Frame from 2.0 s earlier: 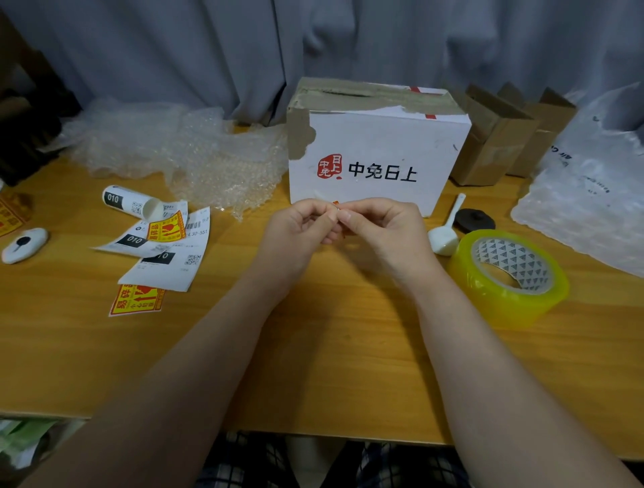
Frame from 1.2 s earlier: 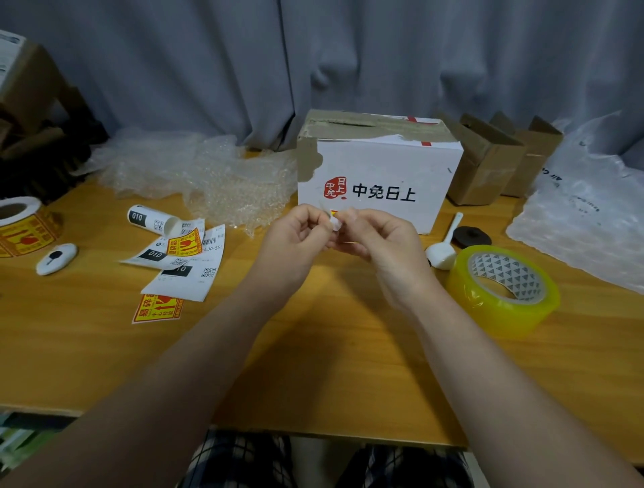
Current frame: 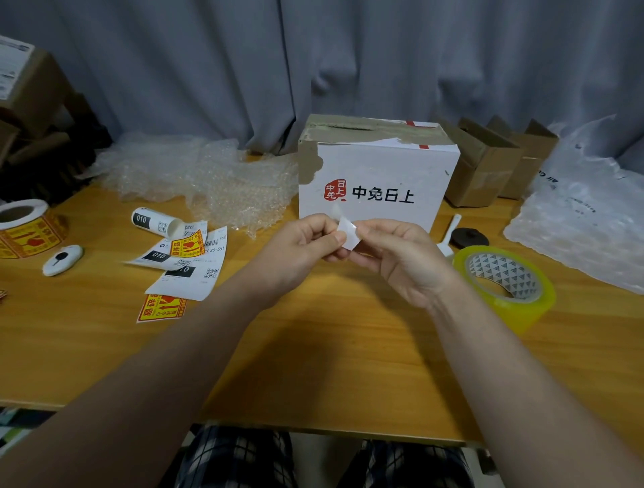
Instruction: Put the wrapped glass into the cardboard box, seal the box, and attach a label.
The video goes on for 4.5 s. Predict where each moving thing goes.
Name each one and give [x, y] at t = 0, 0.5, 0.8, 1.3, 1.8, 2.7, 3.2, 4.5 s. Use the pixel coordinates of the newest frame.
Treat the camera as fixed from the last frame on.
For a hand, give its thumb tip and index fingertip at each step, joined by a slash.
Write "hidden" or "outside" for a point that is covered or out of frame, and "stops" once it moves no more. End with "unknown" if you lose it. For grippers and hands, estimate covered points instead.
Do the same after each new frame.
yellow and red fragile sticker: [349, 233] [346, 238] [343, 231] [343, 236] [341, 243] [340, 217] [333, 222] [347, 229]
small white sticker backing paper: [341, 223] [341, 224] [336, 226] [337, 229] [336, 235] [324, 214] [310, 222] [287, 242]
left hand: [344, 236]/[345, 247] [343, 240]/[344, 258] [348, 240]/[341, 245] [339, 232]/[342, 245] [335, 223]/[334, 234] [331, 203]/[338, 221] [319, 220]/[334, 218] [289, 244]/[279, 234]
right hand: [357, 228]/[344, 230] [349, 230]/[343, 234] [342, 233]/[342, 236] [343, 228]/[341, 231] [339, 224]/[332, 233] [351, 197]/[340, 205] [344, 204]/[335, 224] [356, 215]/[356, 201]

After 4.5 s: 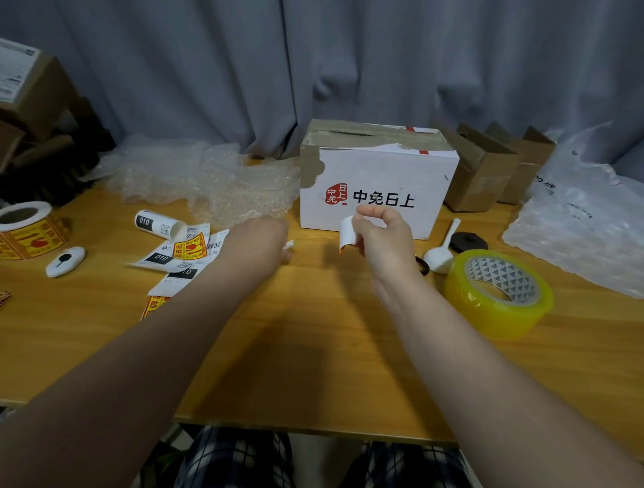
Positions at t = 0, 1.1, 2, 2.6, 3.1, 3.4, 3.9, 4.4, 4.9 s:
yellow and red fragile sticker: [348, 232] [357, 225] [360, 187] [362, 187] [364, 184] [358, 181] stops
small white sticker backing paper: [289, 244] hidden [292, 269] stops
left hand: [291, 247]/[280, 237] [338, 227]/[340, 219] [358, 166]/[350, 166] [351, 177]/[345, 178] [353, 175]/[343, 175] [356, 168]/[338, 159] [356, 169]/[352, 141] [362, 180]/[346, 145] [354, 177]/[319, 129]
right hand: [358, 218]/[358, 205] [372, 214]/[355, 212] [357, 193]/[359, 183] [368, 176]/[384, 173] [373, 167]/[381, 172] [372, 166]/[389, 183] [368, 164]/[383, 145] [356, 200]/[386, 149] [374, 181]/[423, 140]

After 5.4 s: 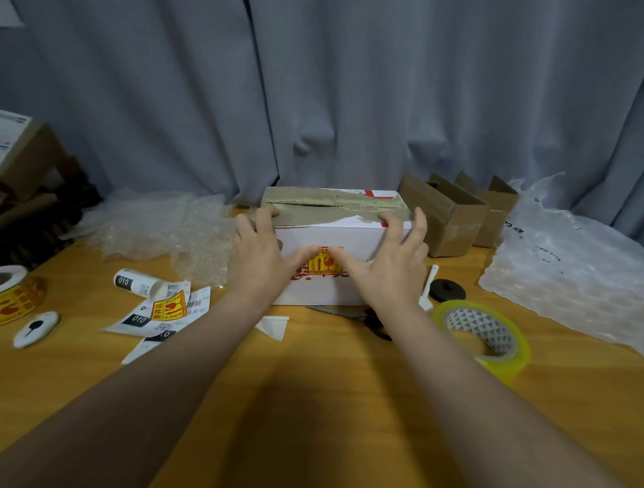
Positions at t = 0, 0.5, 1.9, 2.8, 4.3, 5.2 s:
yellow and red fragile sticker: [324, 261] [314, 273] stops
white shipping label: [181, 320] [181, 320] [277, 279] [340, 258] [323, 283] [311, 295]
left hand: [319, 242]/[272, 207] [219, 277]/[209, 266] [257, 235]/[260, 225] [316, 258]/[319, 269] [306, 263]/[309, 269] [313, 261]/[315, 276]
right hand: [331, 247]/[384, 214] [295, 270]/[298, 240] [285, 242]/[283, 256] [336, 241]/[358, 223] [320, 251]/[313, 257] [314, 253]/[306, 259]

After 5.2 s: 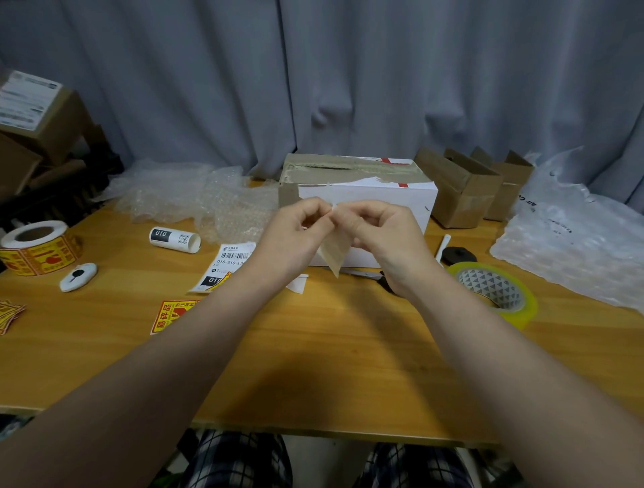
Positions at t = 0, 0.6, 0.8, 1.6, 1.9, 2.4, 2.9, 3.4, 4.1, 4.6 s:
white shipping label: [336, 241] [336, 241] [339, 235] [344, 237] [348, 229] [358, 220] [388, 172] [322, 206] [338, 143] [365, 67]
large white label backing paper: hidden [335, 208] [333, 212] [328, 227] [326, 229] [286, 227] [188, 222] [184, 233] [175, 254] hidden
left hand: [338, 212]/[338, 227] [340, 204]/[334, 228] [331, 203]/[327, 225] [329, 198]/[326, 223] [314, 197]/[322, 208] [259, 202]/[264, 215] [166, 204]/[177, 214] [226, 246]/[207, 229] [314, 148]/[312, 149] [328, 96]/[336, 105]
right hand: [339, 203]/[330, 211] [351, 209]/[339, 218] [350, 210]/[330, 214] [349, 205]/[348, 232] [369, 198]/[360, 227] [400, 191]/[390, 216] [442, 172]/[423, 190] [367, 173]/[355, 196] [422, 123]/[375, 153] [388, 118]/[383, 141]

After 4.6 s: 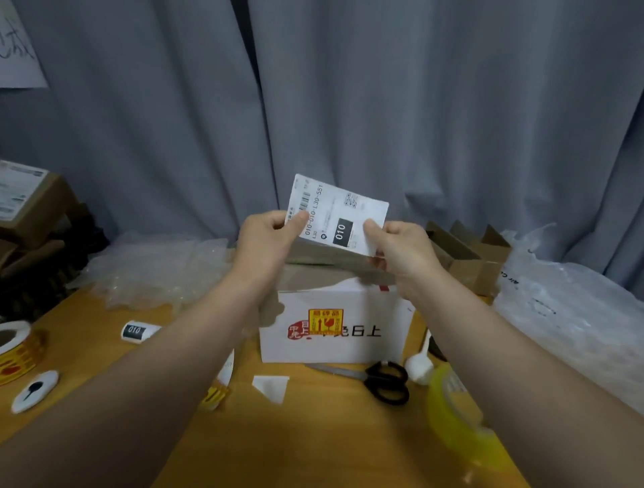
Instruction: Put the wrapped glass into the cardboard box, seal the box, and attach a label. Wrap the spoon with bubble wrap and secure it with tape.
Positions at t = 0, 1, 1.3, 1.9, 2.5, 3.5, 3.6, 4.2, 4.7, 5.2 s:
white printed cardboard box: [336, 307] [336, 307] [336, 307] [336, 307] [336, 307] [354, 292] [370, 281] [344, 243] stops
white shipping label: [336, 215] [336, 267] [325, 268] [332, 268] [328, 268] [345, 214] stops
clear bubble wrap sheet: [206, 277] [206, 277] [206, 277] [206, 277] [206, 277] [206, 277] [206, 277] [206, 277] [206, 277] [237, 280]
left hand: [306, 211]/[314, 216] [308, 257]/[302, 264] [309, 260]/[303, 266] [293, 252]/[279, 262] [308, 258]/[317, 241] [318, 278]/[314, 248] [310, 248]/[304, 231] [307, 250]/[304, 227] [293, 326]/[278, 285] [254, 287]/[249, 295]
right hand: [366, 225]/[362, 244] [365, 252]/[374, 235] [314, 273]/[330, 249] [290, 290]/[320, 254] [333, 267]/[330, 267] [377, 295]/[379, 247] [390, 283]/[392, 241] [365, 243]/[362, 215] [345, 261]/[340, 227] [289, 320]/[295, 301]

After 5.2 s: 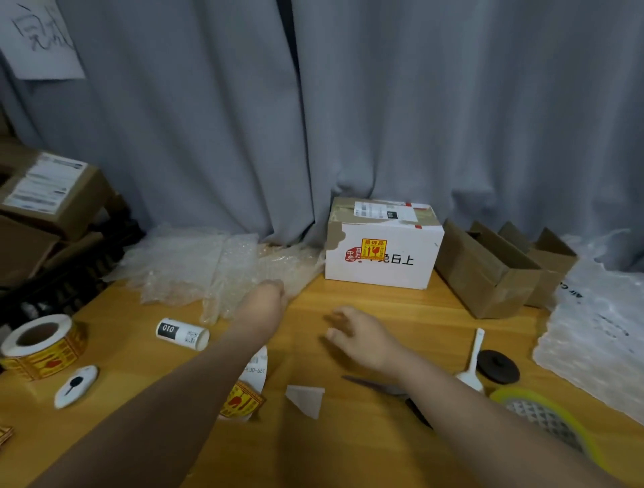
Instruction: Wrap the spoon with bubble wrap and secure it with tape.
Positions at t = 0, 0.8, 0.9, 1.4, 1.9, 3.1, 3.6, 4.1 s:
clear bubble wrap sheet: [269, 279] [261, 271] [254, 246] [329, 297] [364, 378] [358, 355] stops
white plastic spoon: [471, 370] [471, 370] [471, 370] [471, 370] [471, 370] [473, 343] [360, 377] [362, 391]
left hand: [287, 290]/[281, 298] [257, 244]/[267, 265] [214, 209]/[239, 236] [384, 376]/[402, 355] [392, 422]/[387, 373] [354, 336]/[342, 313] [295, 363]/[291, 339] [295, 358]/[270, 344]
right hand: [324, 327]/[330, 306] [327, 276]/[327, 285] [333, 276]/[332, 282] [379, 280]/[381, 274] [413, 364]/[420, 372] [469, 321]/[481, 311] [372, 374]/[349, 364] [378, 384]/[358, 371]

